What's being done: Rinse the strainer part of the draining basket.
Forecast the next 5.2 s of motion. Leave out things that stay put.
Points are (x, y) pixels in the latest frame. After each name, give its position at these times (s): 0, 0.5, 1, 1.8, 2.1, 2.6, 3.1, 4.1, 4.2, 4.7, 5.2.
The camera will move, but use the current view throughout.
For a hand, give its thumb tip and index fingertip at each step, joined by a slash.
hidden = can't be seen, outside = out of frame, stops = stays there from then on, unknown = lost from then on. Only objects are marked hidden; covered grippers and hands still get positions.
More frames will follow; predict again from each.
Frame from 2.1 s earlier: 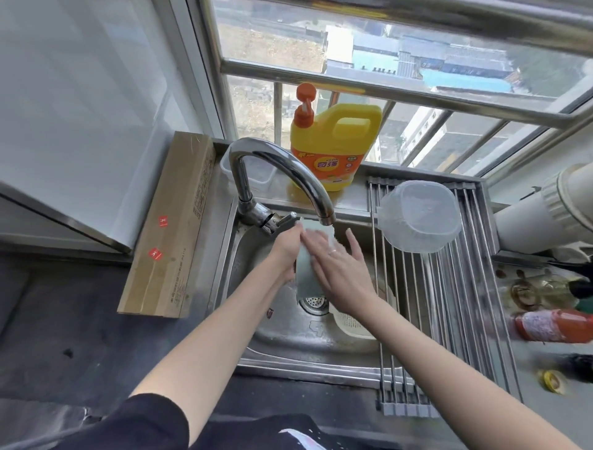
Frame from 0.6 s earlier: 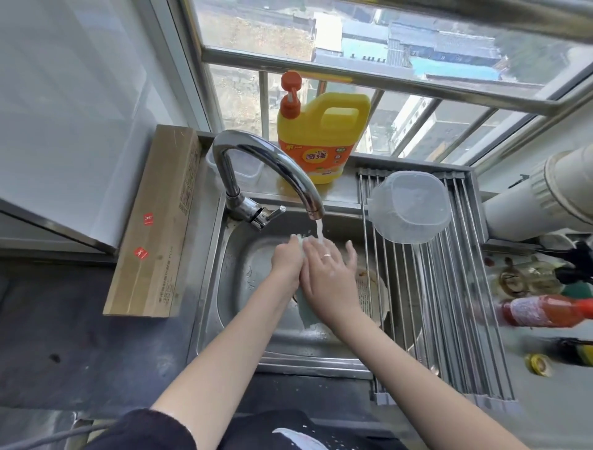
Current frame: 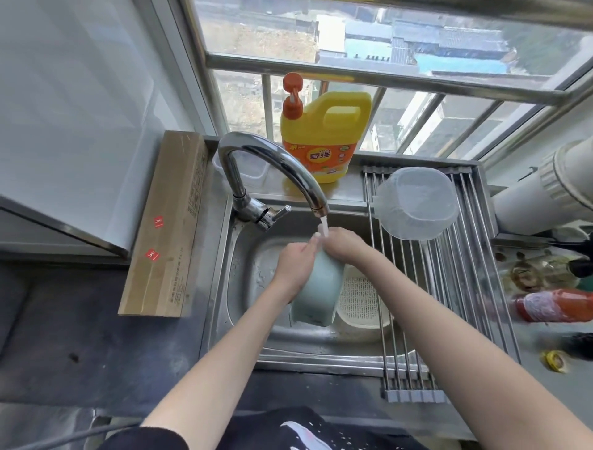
mint green strainer basket: (318, 283) (323, 274) (316, 262) (317, 267) (318, 257) (328, 256) (315, 254) (312, 261) (302, 255) (307, 252) (300, 261)
left hand: (317, 231)/(315, 258) (301, 229)/(326, 247) (312, 232)/(326, 238) (312, 237)/(302, 269) (294, 223)/(301, 246) (335, 253)/(325, 252) (313, 234)/(303, 248) (302, 229)/(293, 263) (289, 224)/(290, 258) (300, 217)/(285, 254) (295, 219)/(292, 255)
right hand: (319, 231)/(321, 239) (323, 253)/(336, 214) (319, 238)/(324, 214) (333, 230)/(329, 239) (337, 213)/(317, 225) (344, 221)/(334, 237) (339, 222)/(324, 242) (326, 229)/(319, 224) (302, 238)/(304, 227) (309, 222)/(305, 239) (304, 228)/(307, 231)

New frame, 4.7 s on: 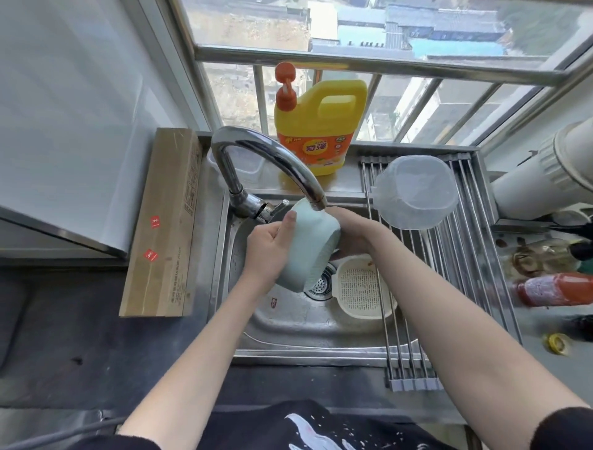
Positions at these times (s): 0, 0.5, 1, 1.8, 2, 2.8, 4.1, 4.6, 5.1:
mint green strainer basket: (307, 246) (300, 256) (299, 257) (310, 250) (310, 247) (308, 249) (315, 237) (327, 246) (331, 245)
left hand: (298, 211)/(284, 249) (293, 213)/(292, 250) (294, 211)/(296, 247) (308, 246)/(315, 243) (305, 218)/(316, 229) (269, 248)/(303, 262) (328, 211)/(324, 231) (273, 273)/(299, 248) (303, 256)/(300, 253)
right hand: (307, 216)/(304, 233) (303, 222)/(306, 225) (309, 220)/(311, 224) (326, 208)/(315, 213) (342, 204)/(333, 210) (338, 217)/(326, 228) (354, 227)/(331, 227) (356, 242)/(351, 227) (365, 245)/(364, 240)

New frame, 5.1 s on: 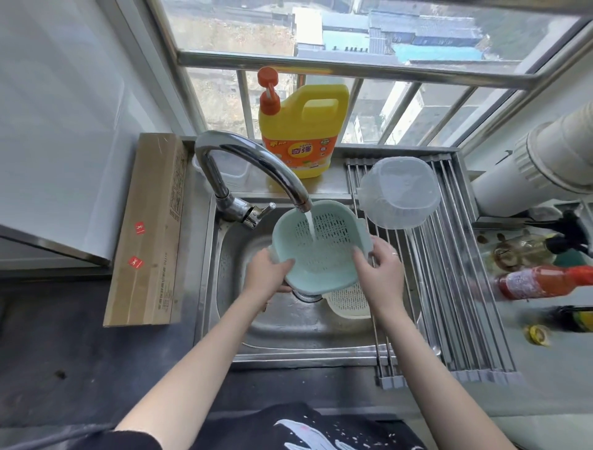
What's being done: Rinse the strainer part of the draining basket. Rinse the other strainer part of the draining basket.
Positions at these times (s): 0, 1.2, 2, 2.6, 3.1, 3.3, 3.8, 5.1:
mint green strainer basket: (319, 247) (349, 276) (342, 292) (350, 303) (363, 292) (387, 283) (419, 264) (414, 263)
cream strainer basket: (351, 297) (351, 297) (351, 297) (351, 297) (351, 297) (351, 297) (351, 297) (336, 273)
left hand: (292, 258)/(288, 256) (300, 292)/(296, 278) (318, 289)/(303, 272) (283, 296)/(290, 274) (296, 292)/(305, 276) (355, 295)/(354, 294) (412, 287)/(397, 244) (291, 301)/(285, 307)
right hand: (351, 246)/(350, 241) (389, 296)/(388, 267) (364, 336)/(392, 261) (371, 344)/(389, 286) (381, 312)/(400, 277) (417, 278)/(406, 282) (454, 249)/(452, 253) (334, 305)/(328, 305)

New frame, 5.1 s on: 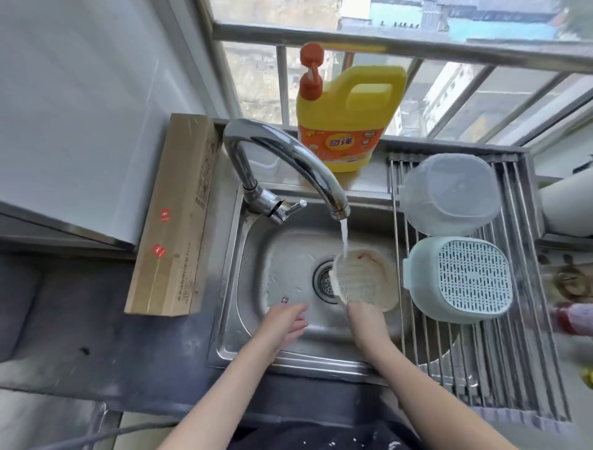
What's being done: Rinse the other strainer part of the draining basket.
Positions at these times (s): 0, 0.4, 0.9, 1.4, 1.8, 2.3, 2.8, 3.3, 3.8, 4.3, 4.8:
cream strainer basket: (365, 280) (328, 240) (364, 231) (359, 227) (348, 233) (353, 238) (360, 249) (357, 243) (373, 232) (362, 227) (339, 244)
left hand: (313, 305)/(306, 310) (310, 275)/(314, 272) (330, 253)/(336, 253) (329, 255)/(333, 258) (328, 259)/(328, 263) (338, 250)/(332, 270) (379, 205)/(379, 229) (333, 217)/(303, 234) (331, 239)/(328, 254) (327, 230)/(319, 249) (316, 266)/(316, 266)
right hand: (359, 313)/(352, 311) (362, 319)/(345, 275) (329, 284)/(330, 239) (343, 287)/(336, 242) (361, 273)/(354, 237) (371, 276)/(364, 280) (381, 299)/(376, 303) (392, 294)/(386, 291) (335, 277)/(329, 253) (373, 299)/(373, 282) (371, 272)/(353, 255)

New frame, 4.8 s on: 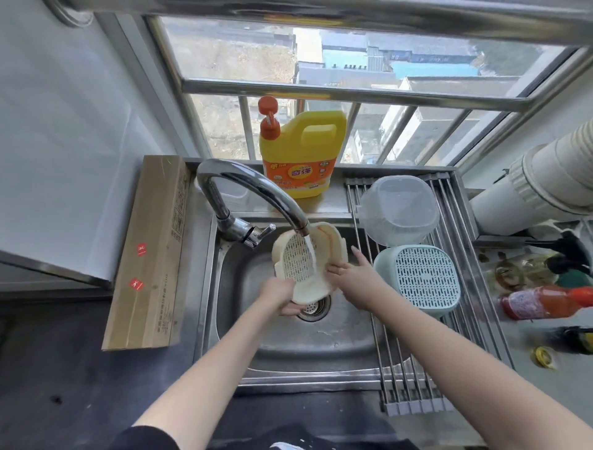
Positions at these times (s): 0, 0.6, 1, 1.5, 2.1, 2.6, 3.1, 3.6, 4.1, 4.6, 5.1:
cream strainer basket: (309, 262) (303, 264) (310, 240) (309, 233) (309, 237) (302, 252) (313, 249) (324, 242) (313, 248) (313, 234) (315, 233)
left hand: (290, 283)/(291, 285) (292, 300)/(296, 290) (295, 263)/(293, 261) (302, 265)/(300, 259) (308, 265)/(301, 274) (281, 282)/(289, 273) (285, 274)/(285, 273) (298, 259)/(294, 266) (291, 265)/(294, 267) (289, 262)/(293, 259) (293, 259)/(295, 260)
right hand: (341, 284)/(324, 271) (317, 306)/(322, 295) (334, 287)/(313, 250) (306, 285)/(294, 257) (321, 287)/(313, 278) (334, 273)/(317, 250) (334, 267)/(326, 236) (319, 283)/(311, 258) (337, 275)/(311, 252) (314, 295)/(293, 258) (306, 294)/(295, 259)

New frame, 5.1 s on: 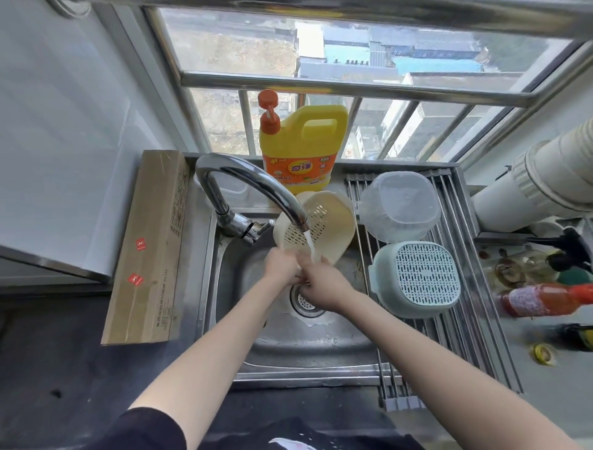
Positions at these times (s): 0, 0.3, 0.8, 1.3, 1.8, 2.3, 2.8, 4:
cream strainer basket: (315, 229) (316, 236) (319, 239) (329, 261) (326, 259) (324, 258) (312, 252) (321, 275)
left hand: (293, 255)/(295, 256) (295, 261)/(296, 257) (308, 276)/(318, 270) (309, 297)/(322, 305) (303, 294)/(316, 298) (297, 281)/(312, 278) (287, 280)/(297, 274) (316, 223)/(321, 230)
right hand: (306, 290)/(295, 255) (342, 255)/(336, 228) (321, 296)/(301, 271) (312, 281)/(306, 246) (317, 257)/(306, 238) (338, 286)/(338, 282) (338, 276)/(337, 251) (333, 255)/(322, 257)

